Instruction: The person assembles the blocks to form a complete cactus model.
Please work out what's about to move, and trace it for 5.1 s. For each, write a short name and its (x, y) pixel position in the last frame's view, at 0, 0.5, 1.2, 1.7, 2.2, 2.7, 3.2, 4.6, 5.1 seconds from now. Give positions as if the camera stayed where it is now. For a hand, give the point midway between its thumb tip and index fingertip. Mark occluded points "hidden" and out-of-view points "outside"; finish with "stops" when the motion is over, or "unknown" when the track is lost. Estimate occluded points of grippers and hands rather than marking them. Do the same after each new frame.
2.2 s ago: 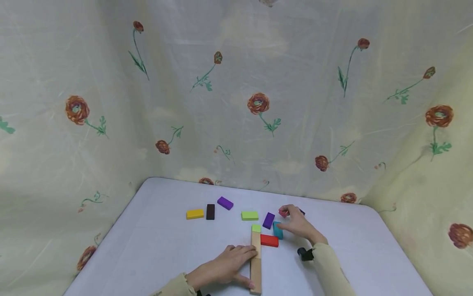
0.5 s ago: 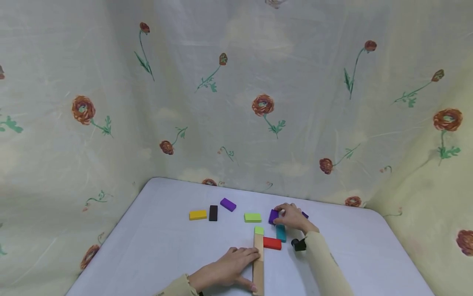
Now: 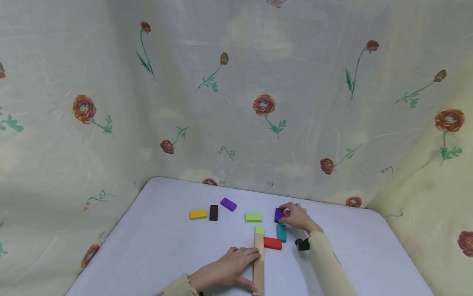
right hand: (281, 210) (282, 211) (284, 211) (284, 212) (284, 213) (284, 211) (289, 205) (284, 220) (283, 222)

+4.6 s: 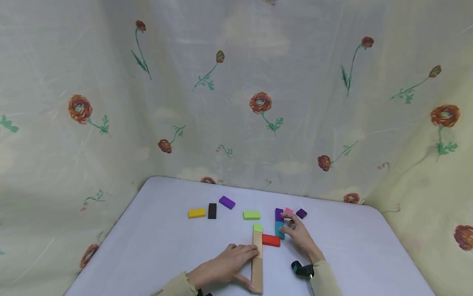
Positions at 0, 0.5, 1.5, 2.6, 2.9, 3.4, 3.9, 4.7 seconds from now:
left hand: (261, 261) (261, 258) (257, 208) (257, 213) (256, 212) (255, 210) (258, 208) (262, 211)

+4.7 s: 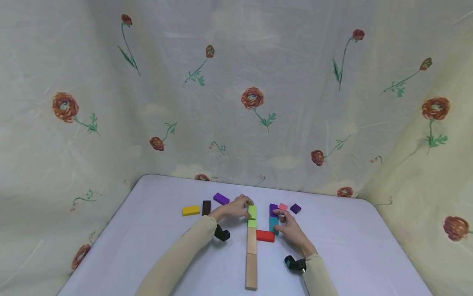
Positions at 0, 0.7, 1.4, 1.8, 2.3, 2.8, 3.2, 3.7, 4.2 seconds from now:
left hand: (257, 207) (257, 208) (254, 201) (246, 199) (234, 191) (229, 193) stops

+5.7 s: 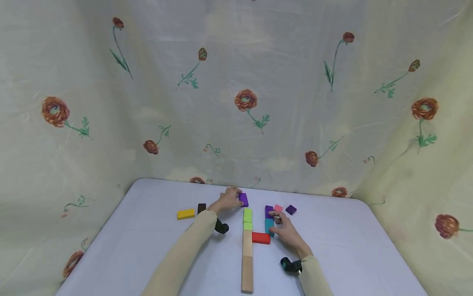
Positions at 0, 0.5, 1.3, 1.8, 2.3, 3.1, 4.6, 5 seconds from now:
left hand: (247, 195) (251, 197) (252, 198) (252, 196) (251, 211) (254, 245) stops
right hand: (272, 217) (272, 216) (272, 216) (272, 216) (273, 215) (275, 211) (294, 204) (294, 205)

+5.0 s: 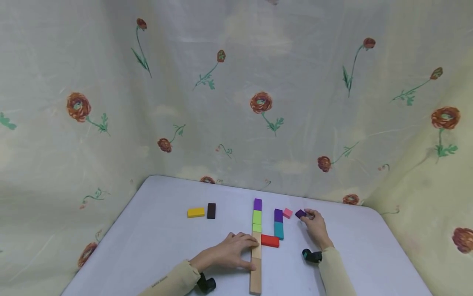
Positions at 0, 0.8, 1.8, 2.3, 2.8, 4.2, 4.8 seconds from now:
small dark purple square block: (301, 214) (301, 215) (295, 203) (279, 200) (271, 203) (269, 201) (262, 196)
right hand: (304, 210) (303, 211) (297, 200) (283, 196) (275, 199) (273, 199) (264, 195)

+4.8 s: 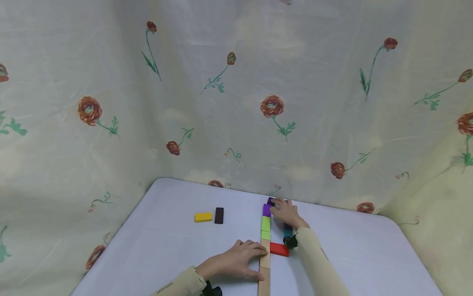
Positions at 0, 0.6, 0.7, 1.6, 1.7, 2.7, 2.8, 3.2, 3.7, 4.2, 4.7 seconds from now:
right hand: (273, 200) (271, 202) (271, 202) (270, 202) (270, 201) (274, 200) (276, 199) (286, 197) (298, 203) (300, 216) (295, 220)

